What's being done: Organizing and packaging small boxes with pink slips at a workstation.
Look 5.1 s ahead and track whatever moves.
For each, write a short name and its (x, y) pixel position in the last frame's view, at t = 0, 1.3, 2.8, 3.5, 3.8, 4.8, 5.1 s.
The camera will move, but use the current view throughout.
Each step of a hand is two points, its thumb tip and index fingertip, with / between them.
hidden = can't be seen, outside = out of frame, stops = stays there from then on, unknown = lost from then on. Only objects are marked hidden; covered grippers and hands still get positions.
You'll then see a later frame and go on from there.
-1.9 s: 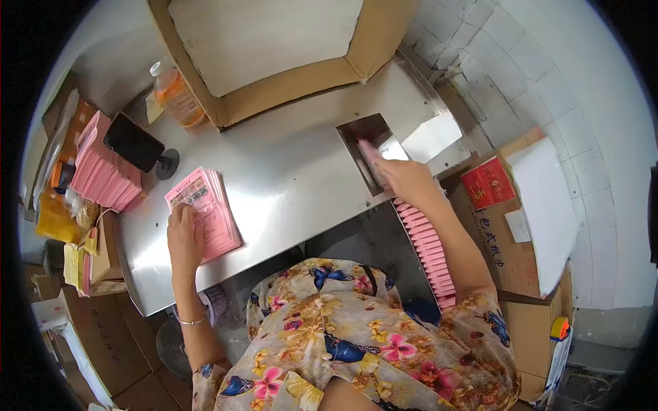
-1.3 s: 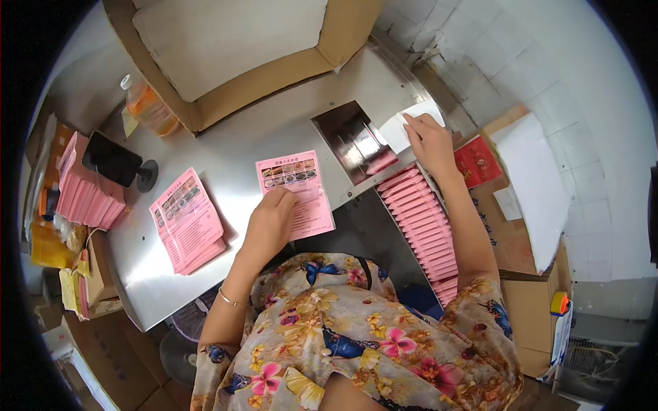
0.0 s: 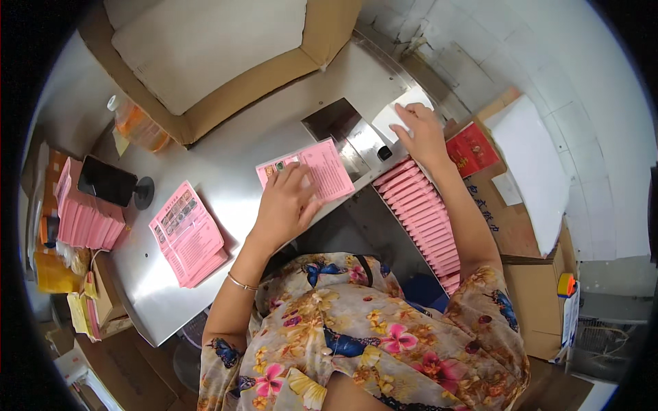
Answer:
pink printed tissue sleeve: hidden hidden (303, 185) (299, 162) (314, 166) (313, 187) (319, 172)
small bunch of white tissues: hidden hidden (405, 102) (309, 150) hidden hidden hidden
small bunch of white tissues: hidden hidden hidden hidden hidden (404, 103) (336, 179)
left hand: (318, 197)/(314, 179) (324, 200)/(309, 154) (295, 208)/(285, 181) (315, 192)/(290, 152) (339, 195)/(326, 178) (309, 210)/(306, 186) (327, 198)/(314, 161)
right hand: (396, 125)/(396, 107) (316, 185)/(305, 164) (409, 113)/(403, 94) (329, 176)/(310, 166) (401, 115)/(398, 103) (406, 114)/(401, 95) (343, 183)/(322, 179)

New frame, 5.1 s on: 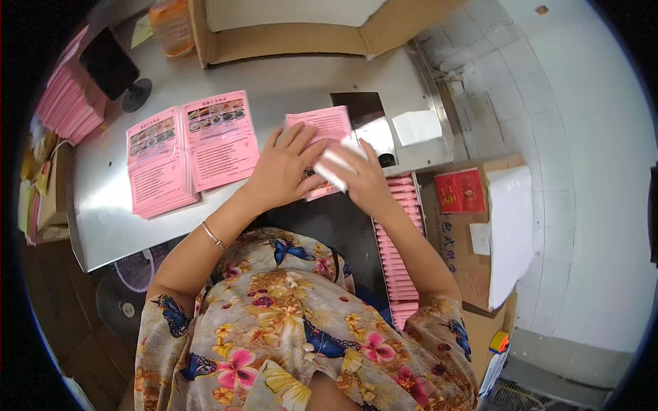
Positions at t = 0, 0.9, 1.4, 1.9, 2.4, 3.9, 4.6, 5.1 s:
pink printed tissue sleeve: (321, 151) (317, 168) (315, 167) (348, 131) (372, 141) hidden hidden hidden
pink printed tissue sleeve: (221, 140) (221, 140) (221, 140) (229, 141) (281, 159) (307, 149) (303, 142) (305, 148)
small bunch of white tissues: (335, 164) (373, 151) (320, 178) hidden hidden hidden hidden hidden
left hand: (319, 180)/(323, 138) (305, 186)/(308, 171) (304, 188)/(308, 154) (279, 181)/(270, 144) (274, 184)/(280, 156) (296, 179)/(298, 142) (300, 177)/(307, 133) (289, 143)/(291, 120)
right hand: (339, 171)/(322, 159) (378, 158)/(383, 128) (333, 184)/(310, 172) (357, 140)/(352, 127) (412, 131)/(416, 118) (325, 190)/(321, 167) (302, 146)/(291, 131) (322, 154)/(315, 142)

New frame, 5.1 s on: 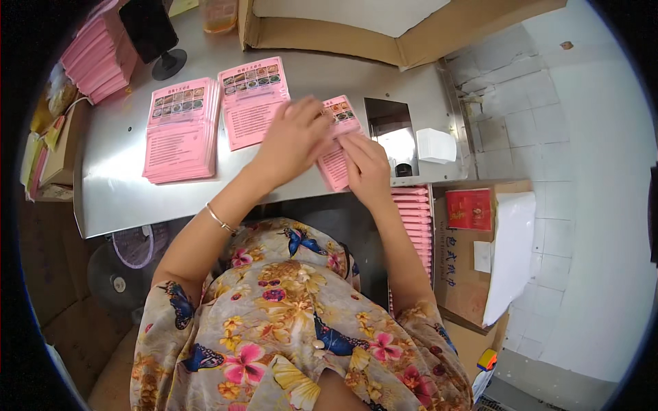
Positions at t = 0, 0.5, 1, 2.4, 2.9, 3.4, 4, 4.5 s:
pink printed tissue sleeve: (334, 144) (356, 167) (343, 168) (398, 149) hidden hidden hidden hidden
pink printed tissue sleeve: (254, 103) (254, 103) (254, 103) (294, 134) (293, 135) (299, 140) (306, 146) (307, 147)
small bunch of white tissues: hidden (426, 146) (449, 143) hidden hidden hidden hidden hidden
left hand: (322, 136)/(329, 114) (356, 178)/(349, 167) (331, 183)/(335, 166) (288, 160)/(290, 134) (280, 158)/(280, 127) (283, 161)/(285, 131) (286, 161)/(290, 137) (285, 165)/(293, 137)
right hand: (351, 152)/(347, 140) (432, 149)/(434, 139) (442, 150)/(449, 133) (426, 152)/(437, 140) (428, 148)/(435, 137) (429, 147)/(431, 140) (430, 147)/(429, 141) (424, 147)/(433, 133)

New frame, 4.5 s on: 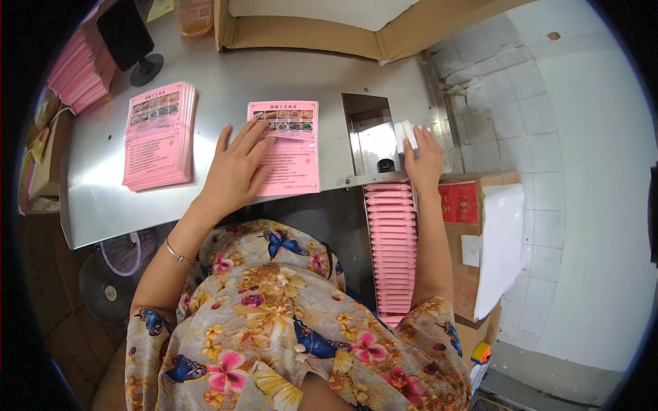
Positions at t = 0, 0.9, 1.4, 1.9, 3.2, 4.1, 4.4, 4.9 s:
pink printed tissue sleeve: (284, 147) (285, 148) (287, 148) (293, 147) (292, 169) (312, 137) (360, 141) (380, 150)
pink printed tissue sleeve: hidden hidden hidden hidden hidden hidden (319, 138) (263, 130)
small bunch of white tissues: (406, 136) (407, 140) (416, 135) (328, 176) hidden hidden hidden hidden
left hand: (264, 166)/(270, 137) (268, 167)/(269, 140) (270, 168)/(274, 138) (284, 173)/(286, 137) (289, 184)/(292, 167) (309, 173)/(321, 127) (303, 172)/(309, 136) (245, 155)/(251, 141)
right hand: (406, 142)/(415, 128) (403, 147)/(412, 135) (419, 142)/(424, 124) (342, 173)/(327, 154) (418, 142)/(422, 126) (322, 150)/(316, 141) (372, 154)/(369, 145) (398, 149)/(411, 135)

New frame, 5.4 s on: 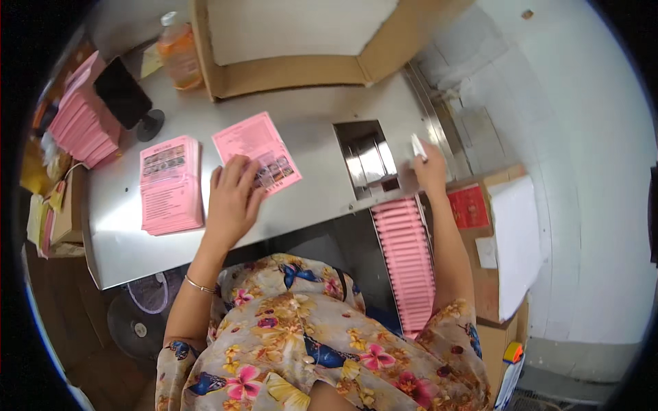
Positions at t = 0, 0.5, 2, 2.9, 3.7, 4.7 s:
thin bunch of white tissues: (418, 148) (325, 49) (295, 64) stops
long row of white tissues: hidden hidden outside outside outside (304, 95)
left hand: (259, 191)/(254, 164) (269, 199)/(262, 172) outside outside outside (248, 95)/(218, 76)
right hand: (418, 154)/(417, 138) (337, 66)/(332, 44) outside outside outside (367, 86)/(395, 68)

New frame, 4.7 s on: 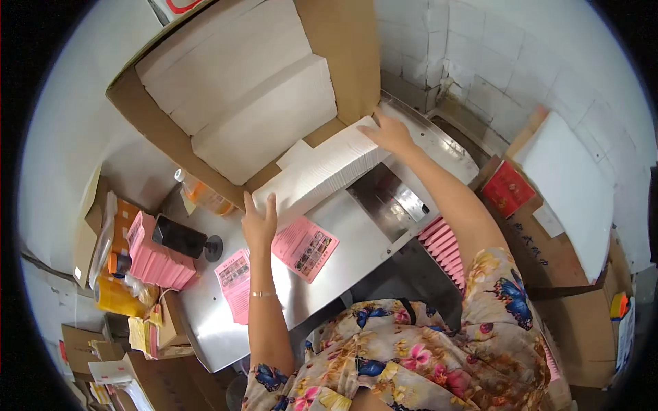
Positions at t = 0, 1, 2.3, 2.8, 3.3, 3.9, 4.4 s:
long row of white tissues: (317, 172) (298, 187) stops
short stack of white tissues: hidden (408, 137) (406, 122) stops
left hand: (271, 198)/(243, 193) (403, 156)/(392, 137) (191, 213)/(159, 244) (180, 213)/(161, 240) (225, 240)/(194, 260) (225, 315)/(208, 315) (234, 326)/(217, 320)
right hand: (359, 135)/(372, 103) (406, 172)/(419, 148) (409, 145)/(400, 121) unknown

